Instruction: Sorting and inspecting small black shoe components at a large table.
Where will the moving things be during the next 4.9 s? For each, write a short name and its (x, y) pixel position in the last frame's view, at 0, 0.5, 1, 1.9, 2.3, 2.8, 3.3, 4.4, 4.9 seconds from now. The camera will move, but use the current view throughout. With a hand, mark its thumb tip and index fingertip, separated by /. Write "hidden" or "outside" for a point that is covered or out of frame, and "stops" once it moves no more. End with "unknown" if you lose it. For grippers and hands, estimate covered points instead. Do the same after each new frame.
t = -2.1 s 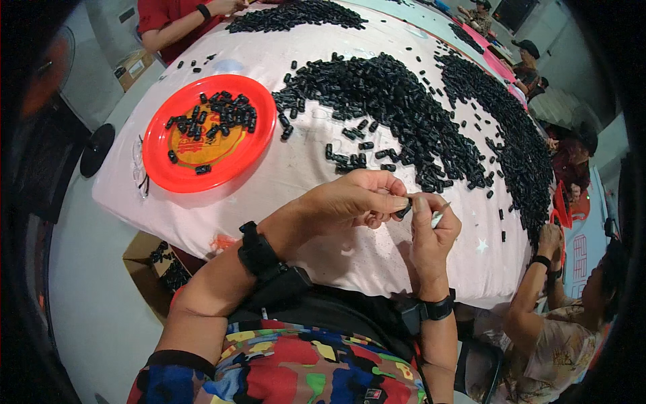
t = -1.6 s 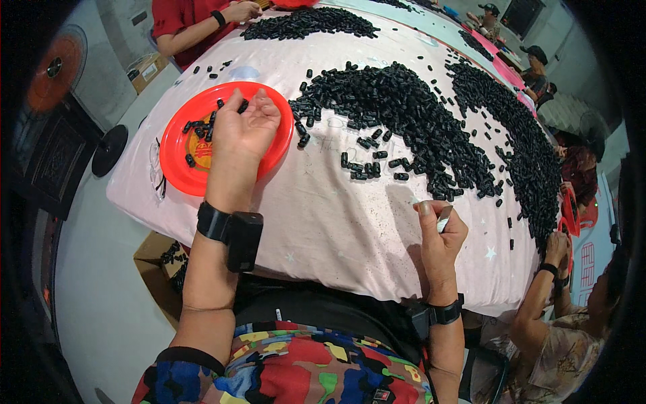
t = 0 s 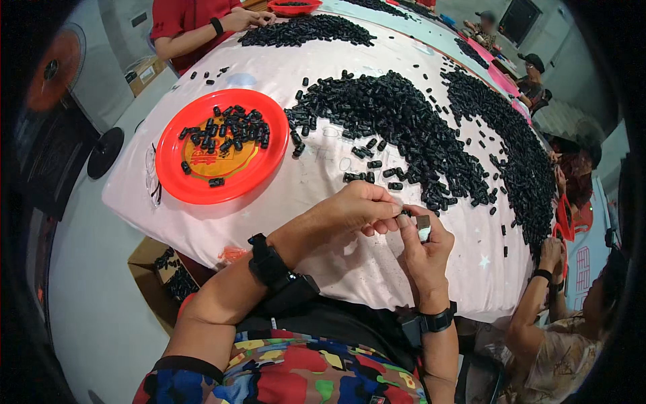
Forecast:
left hand: (401, 209)/(399, 216) (403, 206)/(406, 213) (405, 200)/(406, 206) (407, 203)/(413, 209) (407, 205)/(410, 212) (407, 204)/(406, 214) (404, 206)/(404, 213) (406, 206)/(415, 206) (405, 205)/(414, 206)
right hand: (405, 220)/(408, 209) (415, 212)/(412, 203) (413, 215)/(414, 213) (396, 218)/(405, 220) (396, 218)/(406, 221) (396, 217)/(408, 222) (411, 218)/(415, 203) (397, 219)/(406, 219) (395, 219)/(402, 216)

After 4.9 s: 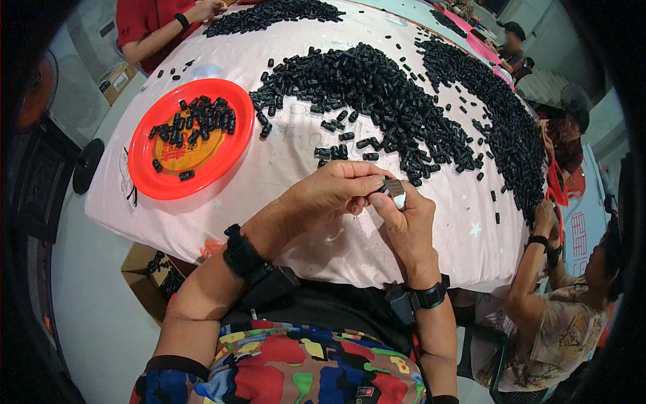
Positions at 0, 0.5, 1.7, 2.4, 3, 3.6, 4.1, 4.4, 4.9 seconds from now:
small metal blade with white wrapped handle: (397, 193) (389, 196) (410, 199) (399, 193) (396, 194) (406, 194) (413, 198) (421, 196) (426, 197)
right hand: (372, 195)/(381, 192) (366, 200)/(374, 196) (386, 192)/(389, 178) (374, 195)/(381, 190) (372, 196)/(378, 191) (373, 197)/(390, 180) (380, 198)/(386, 186) (394, 190)/(391, 191) (401, 185)/(397, 189)

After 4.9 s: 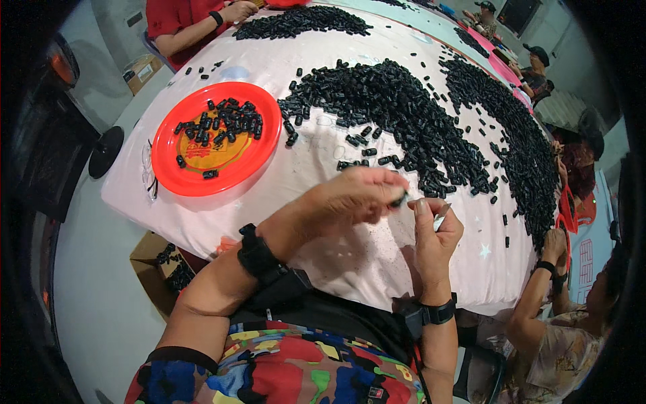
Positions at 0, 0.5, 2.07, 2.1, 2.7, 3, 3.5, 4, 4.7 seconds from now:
small metal blade with white wrapped handle: (441, 216) (431, 215) (413, 213) (413, 213) (421, 214) (431, 215) (436, 213) (415, 212) (413, 214)
small black plastic shoe component: hidden hidden hidden hidden (391, 195) (399, 202) stops
left hand: (399, 190)/(404, 189) (247, 98)/(246, 95) (350, 185)/(353, 174) (350, 186)/(353, 175) (388, 195)/(393, 192) (396, 199)/(401, 197) (397, 200)/(404, 198) stops
right hand: (419, 203)/(414, 206) (410, 204)/(408, 209) (398, 207)/(395, 208) (397, 208)/(396, 209) (396, 208)/(404, 196) (401, 209)/(408, 196) (413, 203)/(413, 198) (388, 214)/(400, 213) (385, 217)/(398, 212)

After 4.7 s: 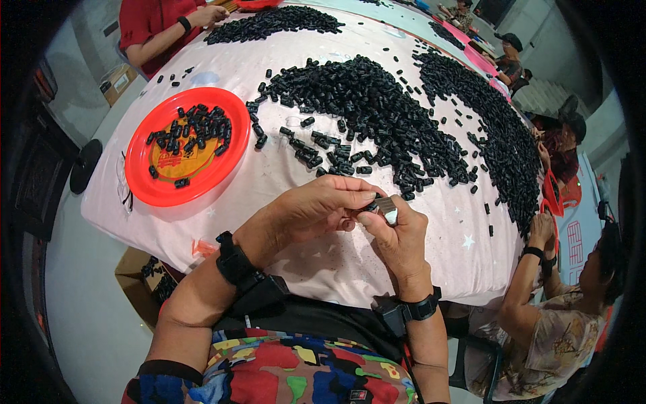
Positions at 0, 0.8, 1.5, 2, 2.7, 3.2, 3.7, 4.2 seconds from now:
small metal blade with white wrapped handle: (389, 210) (386, 212) (408, 214) (402, 216) (393, 208) (392, 209) (391, 210) (410, 209)
small black plastic shoe component: (371, 204) (372, 206) (377, 196) (383, 192) (378, 200) stops
right hand: (359, 215)/(374, 209) (358, 217)/(371, 212) (379, 207)/(385, 194) (375, 207)/(383, 200) (366, 212)/(378, 209) (366, 211)/(378, 208) (365, 210)/(375, 208) (380, 205)/(388, 202)

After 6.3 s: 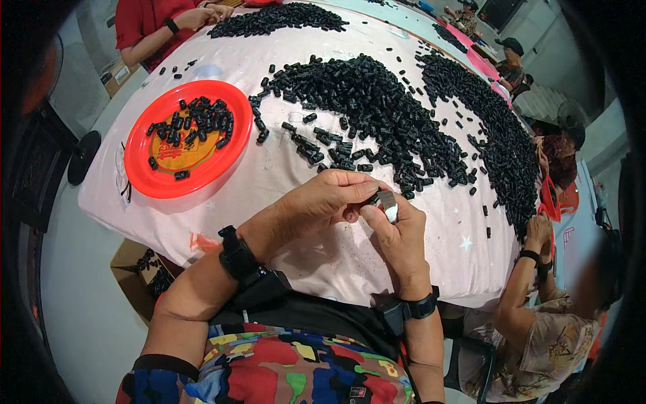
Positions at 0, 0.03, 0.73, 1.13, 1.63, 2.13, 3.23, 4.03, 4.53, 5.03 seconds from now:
small metal blade with white wrapped handle: (389, 205) (389, 204) (383, 204) (406, 206) (411, 204) (417, 204) (426, 204) (419, 204) (415, 205) (407, 207)
small black plastic shoe component: (373, 198) (374, 197) (372, 195) (374, 194) (375, 199) (378, 199) (389, 203) (382, 202) (256, 96) hidden
left hand: (377, 183)/(389, 193) (377, 183)/(388, 193) (374, 184)/(384, 192) (374, 181)/(384, 187) (380, 187)/(383, 191) (378, 186)/(386, 190) (379, 197)/(388, 202) (379, 192)/(379, 203) (253, 82)/(258, 91) (335, 177)/(330, 169)
right hand: (363, 207)/(369, 194) (363, 207)/(369, 192) (361, 205)/(368, 189) (371, 202)/(385, 197) (380, 196)/(382, 190) (390, 194)/(386, 190) (400, 193)/(392, 195) (392, 194)/(388, 193) (396, 192)/(391, 192) (386, 196)/(385, 199)

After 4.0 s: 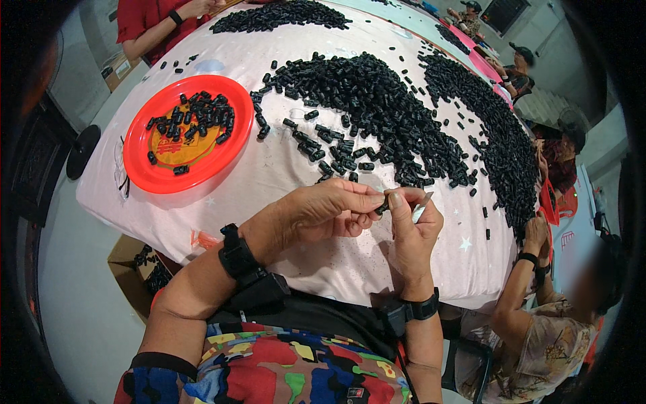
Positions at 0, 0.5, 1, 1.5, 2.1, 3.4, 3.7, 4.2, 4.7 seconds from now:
small metal blade with white wrapped handle: (421, 207) (417, 208) (409, 210) (408, 215) (416, 213) (393, 208) (393, 207) (407, 210) (418, 212)
small black plastic shoe component: (384, 204) (260, 94) hidden hidden hidden hidden hidden hidden hidden
small black plastic shoe component: hidden (323, 182) (325, 184) (366, 187) (383, 201) (382, 199) (382, 199) (377, 197) (388, 188)
left hand: (381, 194)/(380, 206) (256, 79)/(262, 89) (336, 178)/(332, 170) (362, 189)/(365, 181) (376, 200)/(383, 196) (380, 193)/(387, 194) (380, 193)/(388, 194) (374, 192)/(383, 191) (380, 185)/(388, 183)
right hand: (395, 196)/(391, 196) (398, 195)/(393, 195) (388, 198)/(386, 201) (370, 212)/(388, 187) (379, 205)/(385, 192) (365, 209)/(379, 207) (366, 208)/(377, 206) (375, 209)/(390, 201) (390, 198)/(396, 191)

